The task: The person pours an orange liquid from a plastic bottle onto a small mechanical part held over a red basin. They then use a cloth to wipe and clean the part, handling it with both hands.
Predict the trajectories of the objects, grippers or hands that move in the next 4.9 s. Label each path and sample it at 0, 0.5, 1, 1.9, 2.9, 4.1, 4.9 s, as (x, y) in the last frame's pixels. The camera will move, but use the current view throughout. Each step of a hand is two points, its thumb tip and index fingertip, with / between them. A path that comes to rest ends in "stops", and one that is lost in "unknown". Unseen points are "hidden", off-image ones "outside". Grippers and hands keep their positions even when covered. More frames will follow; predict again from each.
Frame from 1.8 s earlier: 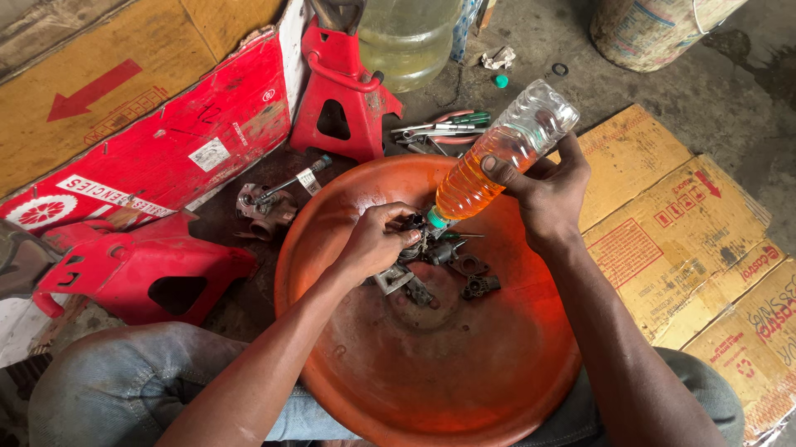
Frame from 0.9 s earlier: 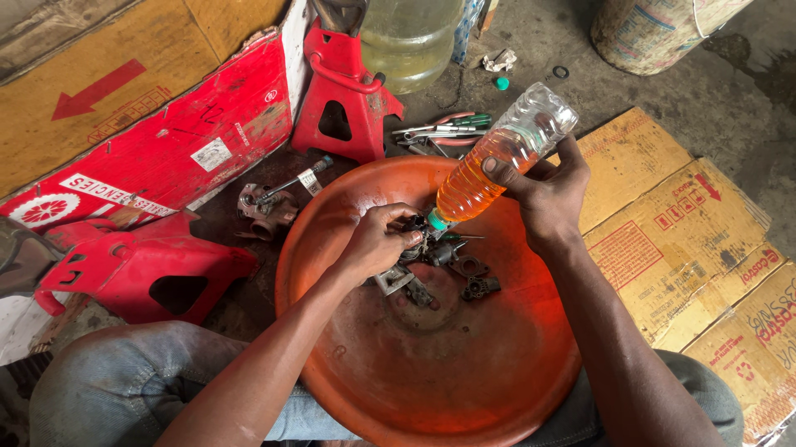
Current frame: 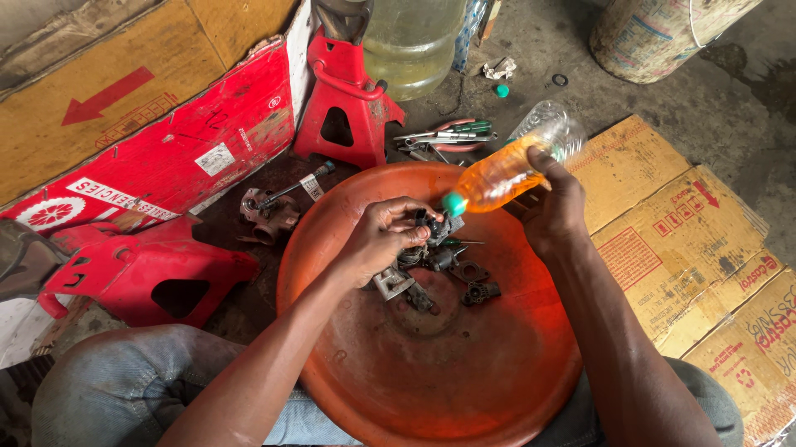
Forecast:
small black mechanical part: (427, 223) (395, 207) (389, 204) (392, 201) (393, 205) (392, 203) (400, 205)
left hand: (427, 233)/(436, 218) (398, 219)/(403, 206) (399, 217)/(395, 202) (394, 218)/(395, 204) (392, 219)/(397, 203) (389, 214)/(396, 198) (402, 216)/(408, 201)
right hand: (537, 150)/(523, 155) (548, 152)/(514, 173) (548, 151)/(516, 164) (546, 154)/(519, 166) (542, 153)/(516, 172) (537, 153)/(516, 164) (533, 153)/(514, 163)

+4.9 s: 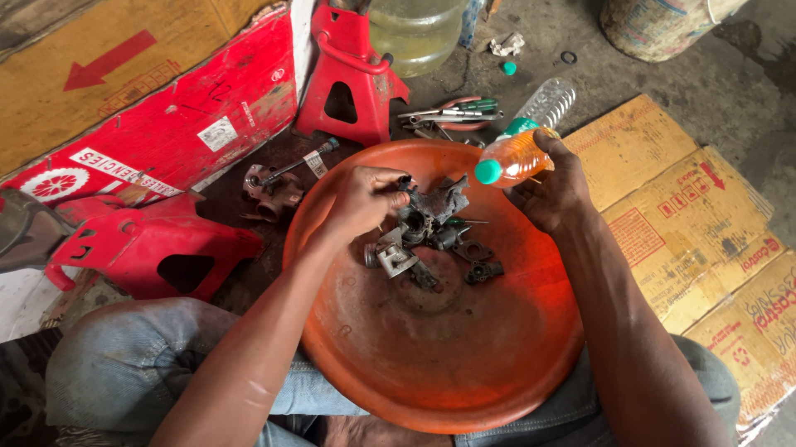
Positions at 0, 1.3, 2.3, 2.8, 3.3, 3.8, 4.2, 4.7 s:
small black mechanical part: (405, 186) (408, 189) (426, 172) (441, 144) (441, 147) (431, 166) (428, 171) (445, 165)
left hand: (408, 198)/(414, 182) (408, 202)/(413, 181) (435, 184)/(428, 165) (453, 161)/(444, 144) (454, 154)/(447, 139) (443, 170)/(436, 158) (439, 179)/(433, 165) (446, 171)/(450, 153)

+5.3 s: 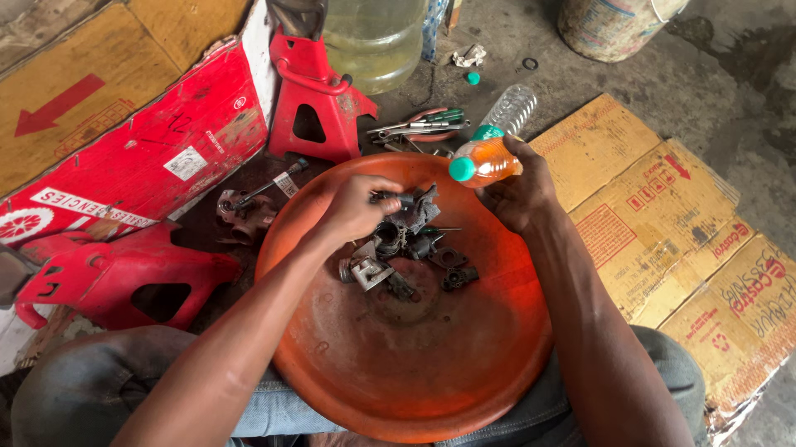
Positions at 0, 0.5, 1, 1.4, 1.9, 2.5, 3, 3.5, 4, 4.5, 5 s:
plastic bottle of orange liquid: (489, 161) (488, 147) (476, 140) (475, 143) (474, 143) (473, 145) (473, 145) (473, 146) (472, 146) (485, 158) (491, 161)
small black mechanical part: (396, 199) (380, 204) (390, 218) (390, 217) (392, 218) (392, 218) (394, 218) (393, 218) (393, 220) (390, 206) (385, 205)
left hand: (401, 205)/(404, 188) (383, 213)/(389, 203) (389, 227)/(398, 215) (390, 226)/(398, 214) (392, 227)/(400, 214) (393, 228)/(400, 215) (393, 228)/(401, 215) (393, 230)/(401, 217) (394, 229)/(402, 218) (386, 213)/(393, 198) (379, 214)/(386, 194)
right hand: (511, 137)/(485, 150) (496, 135)/(496, 133) (469, 140)/(501, 117) (469, 143)/(499, 120) (467, 144)/(496, 119) (466, 143)/(497, 118) (465, 144)/(495, 121) (466, 145)/(496, 119) (466, 145)/(494, 125) (509, 134)/(488, 151) (514, 135)/(498, 153)

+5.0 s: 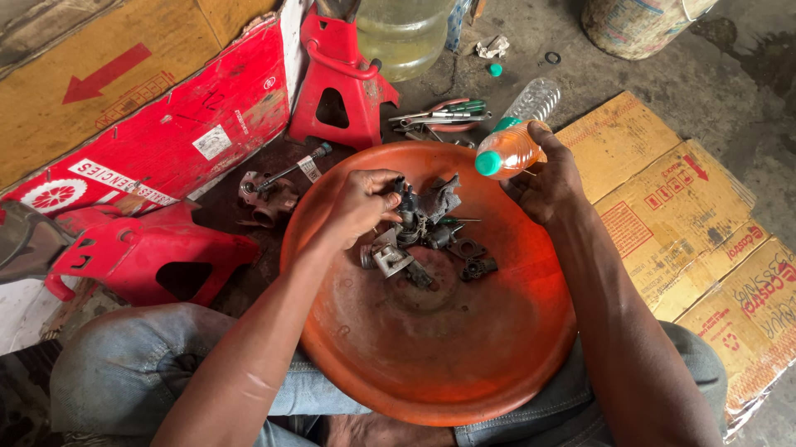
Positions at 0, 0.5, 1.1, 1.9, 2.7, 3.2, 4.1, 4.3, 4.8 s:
small black mechanical part: (402, 190) (400, 196) (392, 184) (387, 188) (389, 190) (379, 188) (381, 197) (373, 186) (378, 187)
left hand: (396, 199)/(404, 179) (397, 204)/(405, 186) (386, 192)/(394, 173) (384, 198)/(387, 179) (388, 196)/(394, 186) (374, 190)/(383, 177) (375, 205)/(387, 189) (376, 190)/(384, 179) (374, 190)/(382, 176)
right hand: (540, 124)/(519, 142) (535, 126)/(520, 137) (532, 130)/(518, 140) stops

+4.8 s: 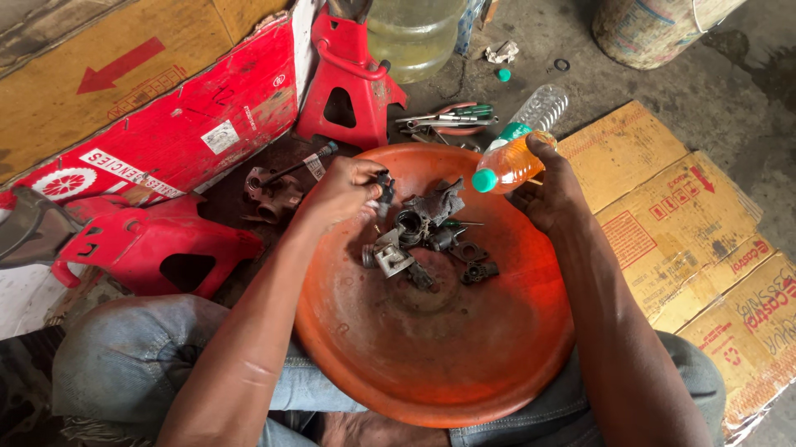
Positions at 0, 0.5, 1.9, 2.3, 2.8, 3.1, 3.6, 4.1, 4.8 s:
plastic bottle of orange liquid: (515, 163) (513, 164) (522, 151) (525, 148) (533, 146) (531, 148) (531, 149) (523, 150) (505, 123)
small black mechanical part: (383, 186) (385, 188) (433, 157) (446, 147) (437, 160) (423, 162) (425, 168) (419, 191) (411, 196)
left hand: (379, 189)/(388, 176) (380, 193)/(390, 179) (437, 175)/(438, 169) (440, 164)/(447, 159) (434, 174)/(438, 166) (433, 166)/(432, 161) (425, 175)/(430, 156) (424, 197)/(437, 176) (411, 208)/(419, 194)
right hand: (535, 138)/(520, 152) (530, 140)/(516, 153) (548, 127)/(530, 140) (555, 124)/(535, 139) (565, 123)/(533, 152) (562, 122)/(528, 142) (561, 125)/(534, 141) (553, 127)/(535, 138) (489, 129)/(536, 81)

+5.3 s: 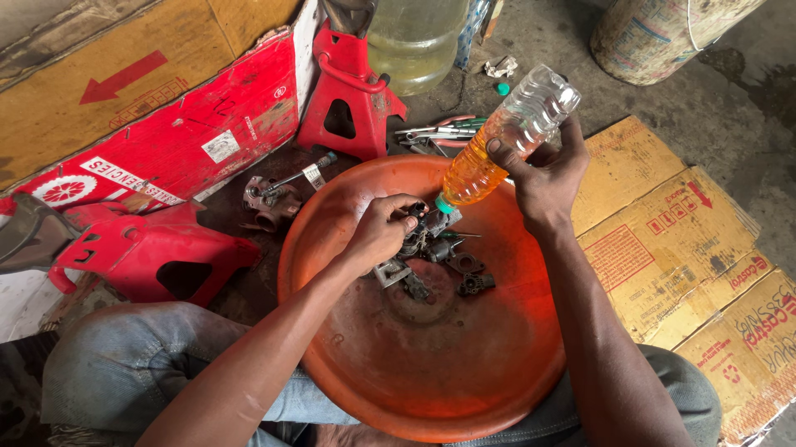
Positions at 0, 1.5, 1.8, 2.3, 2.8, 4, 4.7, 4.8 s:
plastic bottle of orange liquid: (507, 139) (504, 140) (504, 141) (516, 145) (538, 156) stops
small black mechanical part: (417, 211) (417, 213) (418, 213) (418, 206) (401, 198) (395, 200) stops
left hand: (414, 220)/(424, 209) (417, 222)/(426, 211) (417, 223)/(427, 212) (419, 217)/(430, 206) (397, 205)/(407, 190) (390, 208)/(402, 196) (393, 206)/(404, 197) (387, 204)/(399, 194)
right hand: (494, 144)/(534, 104) (494, 143)/(530, 108) (493, 144)/(527, 110) (531, 132)/(538, 133) (574, 140)/(550, 153) stops

